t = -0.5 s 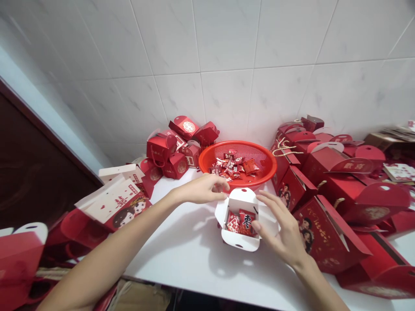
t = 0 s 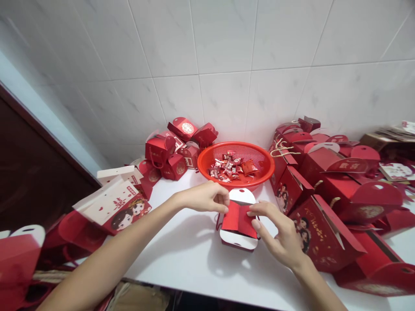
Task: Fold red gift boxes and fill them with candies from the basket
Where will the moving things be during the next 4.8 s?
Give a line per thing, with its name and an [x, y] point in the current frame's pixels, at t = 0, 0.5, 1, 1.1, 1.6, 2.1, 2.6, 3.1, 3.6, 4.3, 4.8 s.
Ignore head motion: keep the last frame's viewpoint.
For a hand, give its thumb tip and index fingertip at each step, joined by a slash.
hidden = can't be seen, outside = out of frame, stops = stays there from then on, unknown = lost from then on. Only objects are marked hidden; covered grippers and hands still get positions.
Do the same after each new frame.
small red gift box with cord handles: [238, 222] [238, 228] [241, 229] [241, 229] [242, 229] [241, 227] [240, 227] [240, 228] [241, 225] [245, 225] [285, 233]
left hand: [229, 213]/[226, 212] [231, 212]/[226, 204] [236, 242]/[228, 222] [239, 241]/[228, 222] [236, 254]/[229, 222] [233, 227]/[224, 215] [234, 228]/[226, 215] [239, 222]/[244, 219] [227, 207]/[242, 209] [243, 201]/[240, 201] [243, 196]/[240, 194]
right hand: [255, 220]/[250, 214] [253, 221]/[249, 218] [264, 209]/[259, 211] [260, 206]/[256, 208] [253, 207]/[250, 212] [259, 210]/[258, 201] [245, 224]/[240, 217] [248, 223]/[244, 213] [251, 212]/[247, 205] [237, 217]/[241, 198] [302, 205]/[308, 187]

